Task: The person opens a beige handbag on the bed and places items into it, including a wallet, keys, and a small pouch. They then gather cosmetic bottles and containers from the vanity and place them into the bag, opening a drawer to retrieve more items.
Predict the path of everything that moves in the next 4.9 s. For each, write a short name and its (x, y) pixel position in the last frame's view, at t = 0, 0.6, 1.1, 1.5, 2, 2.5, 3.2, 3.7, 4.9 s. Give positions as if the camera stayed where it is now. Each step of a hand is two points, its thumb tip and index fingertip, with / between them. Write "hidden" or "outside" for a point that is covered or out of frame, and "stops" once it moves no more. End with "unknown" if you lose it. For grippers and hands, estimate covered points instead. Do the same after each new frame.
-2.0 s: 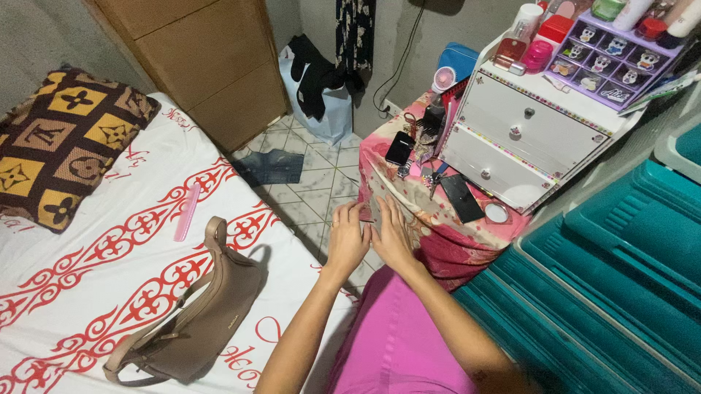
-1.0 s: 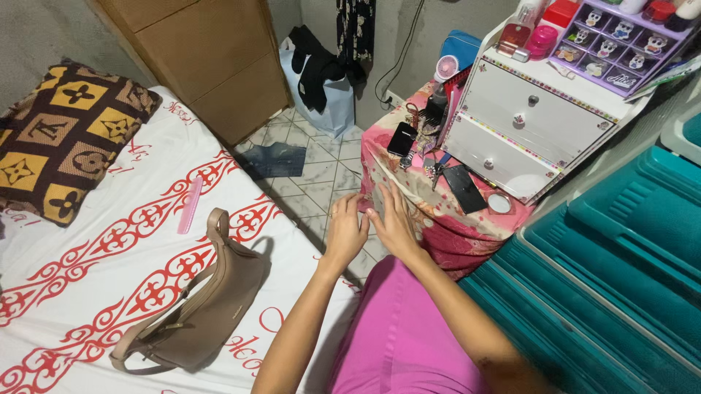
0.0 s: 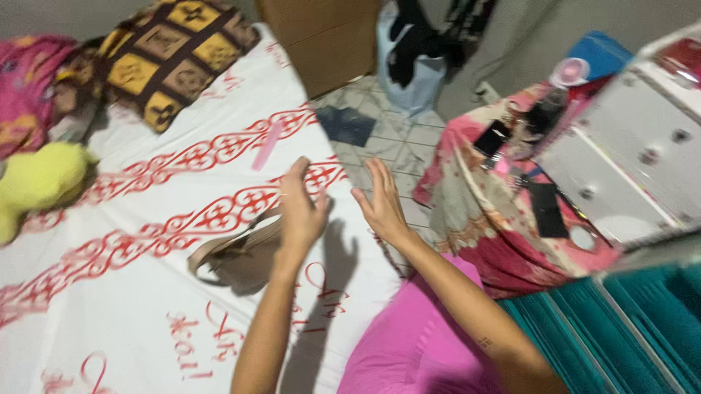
beige handbag: (252, 257) (270, 234) (313, 219) (317, 219) (324, 214) (316, 216) (304, 208) (299, 212) (307, 219)
left hand: (321, 190)/(302, 163) (220, 229)/(216, 224) (230, 230)/(249, 226) (238, 212)/(215, 202) (279, 222)/(275, 214) (271, 240)/(272, 241) (282, 250)/(275, 226) (285, 242)/(288, 215) (298, 234)/(284, 208)
right hand: (355, 191)/(370, 162) (300, 180)/(308, 182) (351, 166)/(357, 169) (348, 163)/(349, 161) (302, 229)/(310, 216) (307, 232)/(305, 230) (347, 178)/(339, 167) (321, 232)/(298, 216) (341, 222)/(330, 220)

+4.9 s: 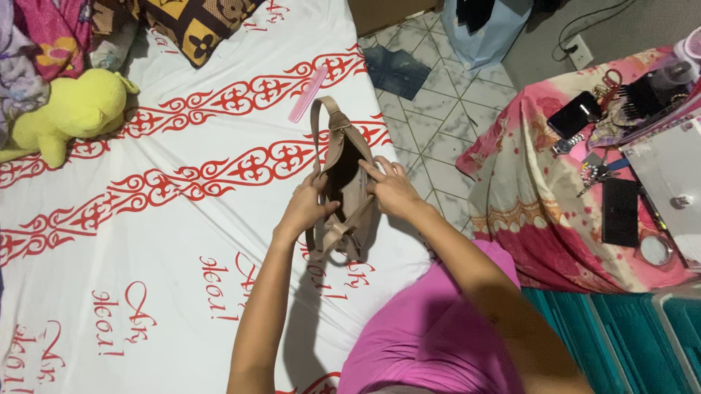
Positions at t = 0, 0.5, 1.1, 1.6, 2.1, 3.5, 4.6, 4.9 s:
beige handbag: (346, 192) (348, 186) (348, 188) (348, 188) (348, 188) (334, 194) (340, 186) (336, 182)
round compact mirror: (655, 250) (655, 250) (655, 250) (655, 250) (626, 245) (339, 180) hidden hidden
left hand: (336, 207)/(322, 177) (346, 198)/(337, 169) (487, 188)/(496, 155) (590, 211)/(605, 192) (599, 224)/(612, 215) (320, 200)/(323, 178) (336, 161)/(333, 145) (308, 121)/(311, 112)
right hand: (383, 198)/(371, 195) (381, 199)/(358, 183) (487, 176)/(501, 148) (594, 230)/(629, 221) (601, 234)/(627, 237) (333, 194)/(337, 159) (356, 183)/(353, 170) (376, 144)/(373, 138)

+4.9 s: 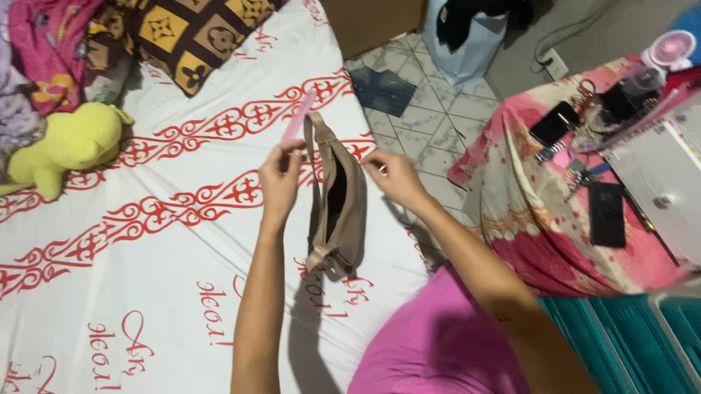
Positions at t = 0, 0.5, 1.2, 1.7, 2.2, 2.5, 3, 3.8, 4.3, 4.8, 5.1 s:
pink comb: (297, 118) (301, 109) (296, 136) (243, 97) (342, 151) (315, 208) hidden hidden hidden hidden hidden
black smartphone: (607, 214) (607, 214) (607, 214) (607, 214) (607, 214) (607, 214) (607, 214) (591, 197) (571, 209) (513, 172) (417, 190)
left hand: (300, 151)/(302, 142) (294, 132)/(289, 122) (297, 151)/(293, 152) (241, 151)/(248, 152) (331, 229)/(323, 214) (320, 236)/(314, 226) (336, 220)/(319, 199) (540, 209)/(548, 193) (538, 219)/(544, 211) (520, 196)/(508, 180) (408, 202)/(405, 181)
right hand: (367, 168)/(363, 161) (322, 119)/(325, 94) (343, 135)/(341, 128) (353, 126)/(351, 117) (349, 147)/(345, 142) (327, 201)/(318, 198) (334, 209)/(332, 204) (566, 215)/(611, 203) (547, 230)/(592, 218) (505, 213)/(509, 190) (427, 193)/(419, 178)

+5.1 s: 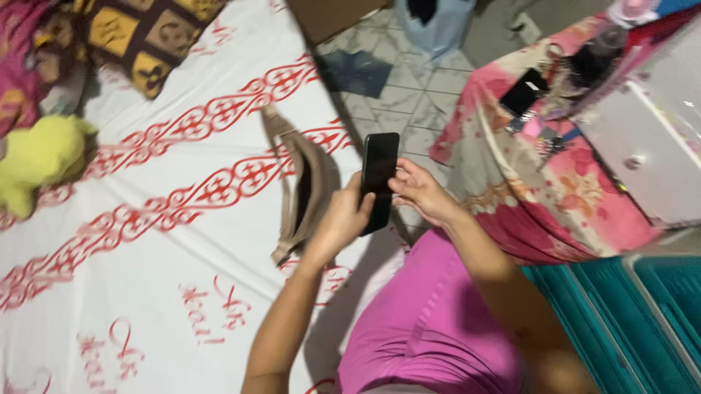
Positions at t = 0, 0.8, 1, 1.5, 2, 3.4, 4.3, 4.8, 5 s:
beige handbag: (306, 195) (305, 207) (305, 202) (306, 202) (304, 190) (336, 192) (312, 190) stops
black smartphone: (379, 181) (296, 205) (299, 197) (304, 216) hidden hidden hidden hidden hidden
bunch of keys with blue strap: (553, 142) (553, 142) (553, 142) (553, 142) (553, 142) (532, 150) (333, 165) (309, 203) hidden
left hand: (372, 193)/(368, 172) (299, 238)/(293, 206) (299, 236)/(296, 210) (294, 233)/(290, 197) (331, 212)/(311, 173) (506, 157)/(502, 131) (298, 214)/(289, 211) (298, 226)/(288, 211) (306, 221)/(288, 208)
right hand: (391, 182)/(385, 168) (327, 194)/(302, 192) (314, 197)/(304, 196) (316, 207)/(319, 208) (378, 173)/(370, 158) (538, 153)/(539, 144) (335, 151)/(337, 138) (315, 191)/(300, 188) (324, 189)/(322, 186)

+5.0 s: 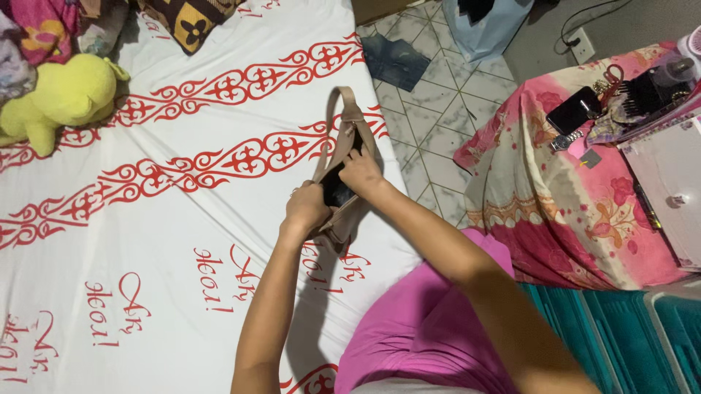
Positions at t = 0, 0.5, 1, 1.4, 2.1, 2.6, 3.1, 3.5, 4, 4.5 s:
beige handbag: (345, 181) (351, 168) (345, 180) (345, 180) (345, 180) (345, 180) (346, 182) (346, 183) (351, 164) (565, 199)
silver wristwatch: (566, 140) (566, 140) (566, 140) (554, 150) (521, 145) (450, 154) (351, 145) hidden hidden hidden
left hand: (335, 211)/(319, 194) (361, 183)/(348, 164) (508, 164)/(514, 152) (528, 161)/(534, 154) (518, 159)/(525, 133) (439, 152)/(441, 135) (340, 195)/(331, 195) (339, 214)/(325, 200) (357, 190)/(340, 178) (647, 254)/(677, 236)
right hand: (354, 179)/(351, 176) (380, 175)/(368, 168) (541, 149)/(557, 125) (537, 157)/(543, 142) (514, 149)/(511, 137) (449, 159)/(448, 145) (352, 153)/(347, 141) (360, 184)/(360, 184) (377, 186)/(367, 181) outside

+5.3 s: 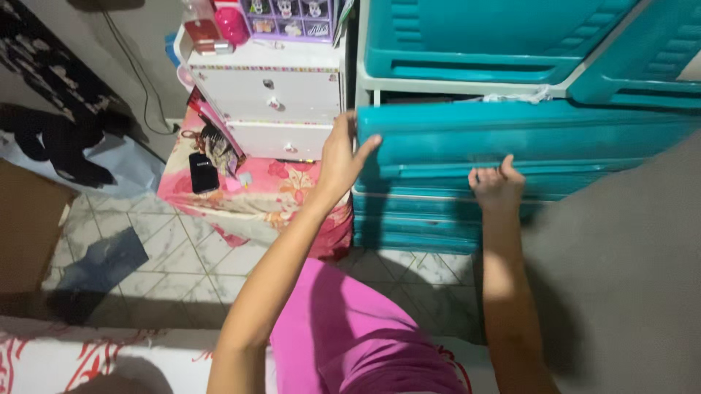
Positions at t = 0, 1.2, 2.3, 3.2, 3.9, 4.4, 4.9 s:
beige handbag: (109, 385) (109, 385) (109, 385) (109, 385) outside outside outside
teal plastic drawer: (504, 140) (521, 139) (508, 140) (404, 191) stops
brown patterned wallet: hidden (433, 100) (404, 83) (293, 191) (97, 384) outside outside
left hand: (378, 138)/(358, 114) (422, 116)/(424, 97) (387, 68)/(379, 54) (267, 184)/(273, 175) outside outside outside
right hand: (513, 152)/(503, 175) (436, 102)/(453, 97) (439, 130)/(449, 103) (305, 197)/(307, 160) (103, 390)/(103, 369) outside outside

